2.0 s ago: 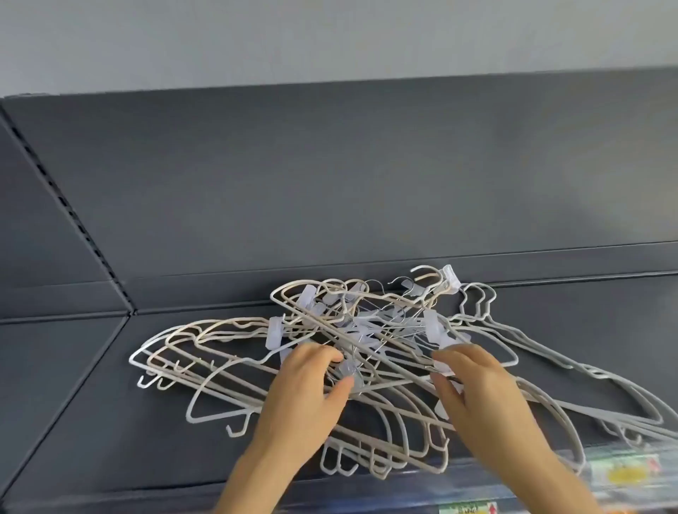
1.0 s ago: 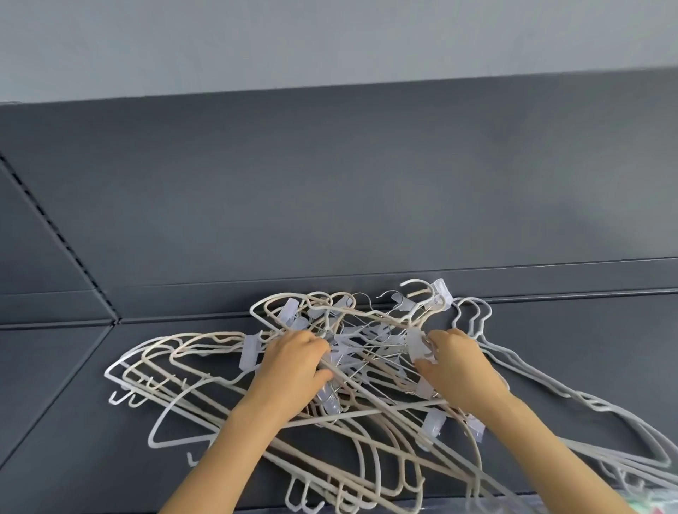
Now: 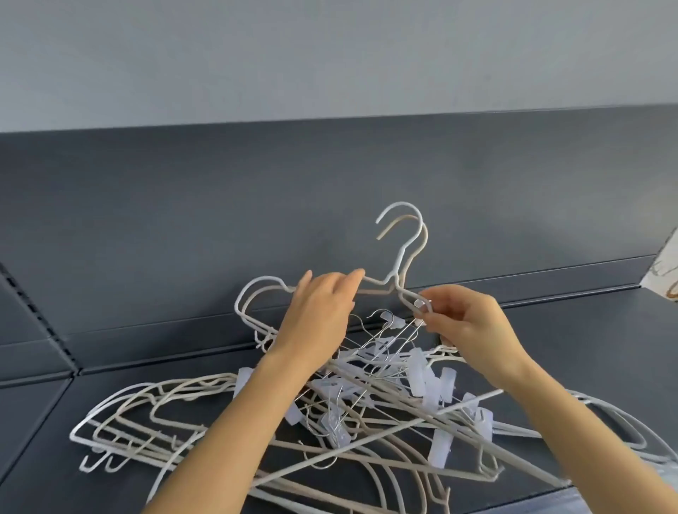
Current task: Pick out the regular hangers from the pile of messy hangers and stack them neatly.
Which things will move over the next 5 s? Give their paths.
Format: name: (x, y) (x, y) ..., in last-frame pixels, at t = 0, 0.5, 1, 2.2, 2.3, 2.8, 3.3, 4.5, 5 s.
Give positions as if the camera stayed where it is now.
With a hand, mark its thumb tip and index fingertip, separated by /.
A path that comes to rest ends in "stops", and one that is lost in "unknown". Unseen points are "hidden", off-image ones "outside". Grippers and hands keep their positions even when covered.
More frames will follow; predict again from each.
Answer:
pair of white and beige hangers: (390, 350) (403, 337) (424, 354) (594, 352) stops
bunch of pale grey hangers: (577, 422) (577, 422) (577, 422) (577, 422) (577, 422) (577, 422) (577, 422) (601, 402) (675, 379)
left hand: (350, 298)/(359, 264) (347, 294)/(363, 277) (382, 298)/(401, 275) (549, 331)/(540, 310) (550, 334)/(541, 311) (509, 360)/(493, 337) (461, 381)/(443, 345) (436, 377)/(414, 367) (429, 365)/(396, 369)
right hand: (422, 315)/(414, 305) (429, 324)/(431, 285) (443, 417)/(456, 309) (645, 395)/(618, 325) (641, 389)/(615, 326) (554, 377)/(535, 353) (497, 373)/(492, 362) (477, 384)/(473, 378) (516, 348)/(495, 352)

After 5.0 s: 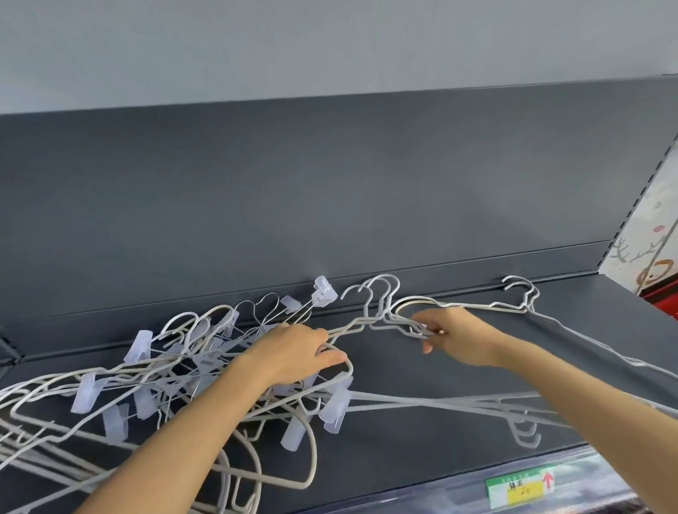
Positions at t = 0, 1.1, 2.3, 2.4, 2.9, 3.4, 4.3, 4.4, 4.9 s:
bunch of pale grey hangers: (392, 366) (409, 375) (406, 371) (409, 365) (465, 343) (526, 328) (539, 341) stops
left hand: (345, 352)/(313, 356) (355, 341)/(321, 351) (340, 321)/(312, 342) (342, 324)/(314, 346) (346, 325)/(320, 349) (413, 326)/(394, 327) (390, 371)/(387, 341) (378, 383)/(373, 355) (327, 378)/(334, 378)
right hand: (440, 335)/(418, 339) (420, 373)/(416, 333) (439, 419)/(417, 340) (446, 411)/(424, 334) (510, 388)/(484, 311) (555, 375)/(544, 305) (452, 412)/(434, 343) (441, 427)/(425, 349) (427, 428)/(417, 350)

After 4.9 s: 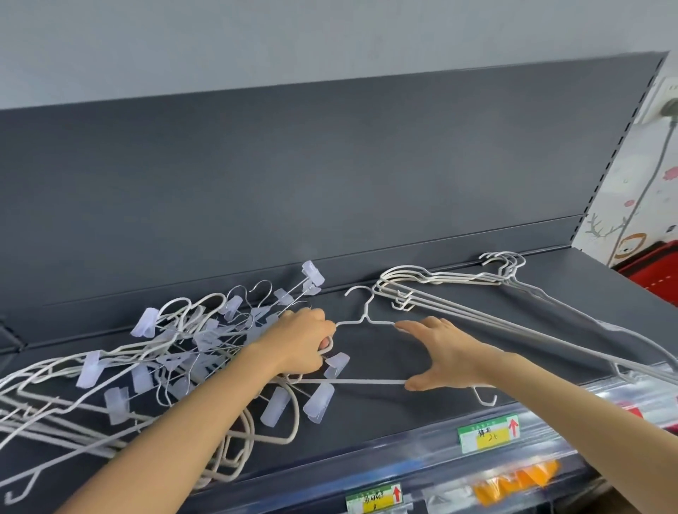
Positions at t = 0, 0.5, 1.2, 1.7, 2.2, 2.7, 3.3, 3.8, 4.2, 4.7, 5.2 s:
single white hanger: (368, 353) (368, 350) (397, 324) (470, 292) (502, 302) (502, 303) (502, 303) hidden hidden hidden hidden
pair of metal clip hangers: hidden hidden hidden hidden hidden hidden hidden (208, 344) (218, 332) (243, 324) (229, 325)
left hand: (313, 347)/(319, 347) (342, 363)/(329, 360) (324, 332)/(304, 329) (342, 328)/(332, 327) (401, 318)/(398, 291) (388, 331)/(380, 299) (260, 362)/(260, 322) (148, 396)/(159, 359) (151, 386)/(161, 351) (154, 389)/(160, 349) (148, 371)/(157, 341)
right hand: (404, 386)/(396, 320) (404, 379)/(394, 317) (448, 350)/(433, 287) (513, 326)/(514, 271) (530, 328)/(540, 282) (466, 322)/(466, 280) (301, 358)/(299, 317) (206, 376)/(213, 347) (252, 328)/(256, 339) (289, 318)/(286, 325) (217, 354)/(234, 320)

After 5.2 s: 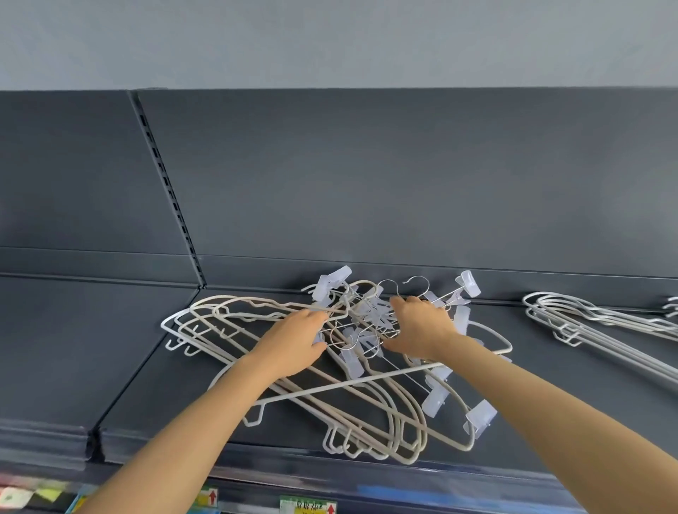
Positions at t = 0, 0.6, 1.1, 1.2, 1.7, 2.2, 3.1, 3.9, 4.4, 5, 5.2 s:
pair of metal clip hangers: (392, 313) (401, 312) (434, 292) (431, 294) (445, 291) (452, 282) (463, 268) (480, 271) (452, 271) (449, 272) (476, 257)
bunch of beige and white hangers: (339, 366) (335, 356) (338, 353) (338, 353) (336, 352) (336, 352) (336, 332) (346, 337) (342, 348) (337, 352) (333, 344)
left hand: (326, 336)/(330, 310) (323, 313)/(326, 318) (318, 310)/(325, 311) (321, 312)/(325, 309) (330, 312)/(326, 311) (333, 304)/(328, 314) (332, 275)/(330, 283) (339, 283)/(333, 296) (334, 299)/(330, 309) (325, 300)/(323, 308) (325, 290)/(321, 300)
right hand: (380, 337)/(395, 309) (415, 324)/(414, 323) (439, 308)/(438, 304) (438, 311)/(435, 307) (443, 308)/(443, 304) (448, 299)/(442, 296) (461, 287)/(453, 274) (480, 290)/(467, 274) (447, 296)/(436, 279) (438, 299)/(430, 277) (457, 285)/(454, 264)

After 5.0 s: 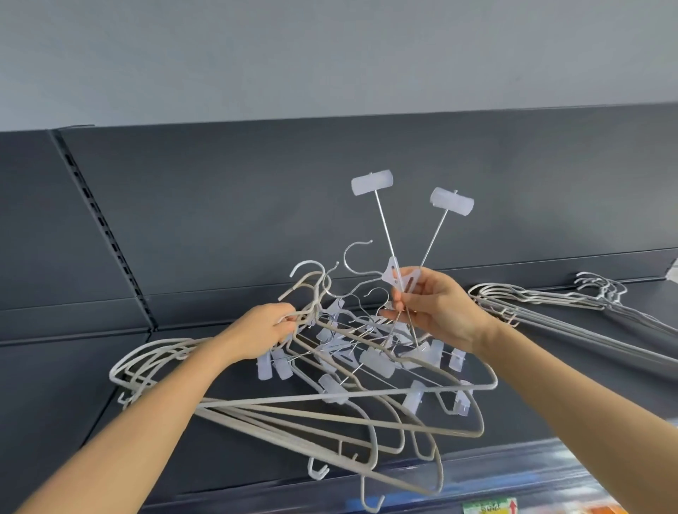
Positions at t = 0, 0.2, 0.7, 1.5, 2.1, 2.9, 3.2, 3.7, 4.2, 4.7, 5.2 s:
pair of metal clip hangers: (403, 278) (423, 260) (439, 259) (431, 328) (442, 339) stops
bunch of beige and white hangers: (309, 371) (305, 363) (303, 359) (295, 361) (357, 337) (516, 321) (553, 334) (569, 338) (572, 335) (570, 332) (572, 310)
left hand: (290, 321)/(289, 330) (289, 312)/(287, 322) (290, 311)/(287, 323) (272, 313)/(271, 325) (351, 281)/(347, 295) (573, 261)/(560, 262) (593, 273)/(579, 247) (562, 278)/(546, 255) (552, 268)/(534, 259) (566, 297)/(546, 267) (482, 323)/(466, 289)
right hand: (396, 303)/(387, 285) (411, 288)/(406, 270) (433, 286)/(422, 265) (437, 329)/(428, 335) (402, 351)/(416, 268) (633, 290)/(633, 281) (669, 306)/(674, 314) (674, 311)/(673, 316) (676, 319)/(674, 326) (645, 311)/(652, 283) (529, 318)/(525, 297)

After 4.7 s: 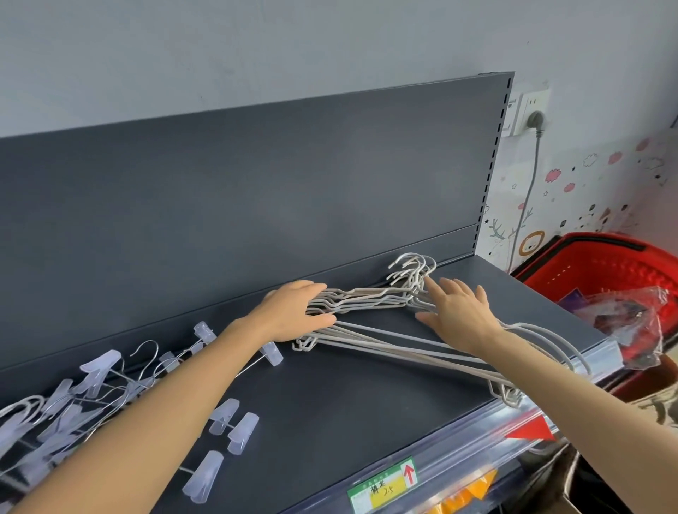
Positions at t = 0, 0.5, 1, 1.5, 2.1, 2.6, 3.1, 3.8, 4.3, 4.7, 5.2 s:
bunch of beige and white hangers: (408, 321) (408, 299) stops
tangled metal clip hangers: (74, 415) (74, 415) (74, 415) (74, 415) (77, 440) (86, 444) (77, 439) (52, 444) (28, 445) (34, 431) (44, 413)
left hand: (334, 315)/(325, 280) (222, 377)/(221, 331) outside outside outside outside outside outside outside outside outside
right hand: (417, 310)/(426, 276) (277, 357)/(286, 326) (53, 488)/(76, 451) outside/(42, 499) (24, 468)/(43, 464) (83, 445)/(52, 455) (72, 441)/(48, 440) (35, 460)/(8, 459) outside (12, 446)/outside (7, 432)/(14, 422)

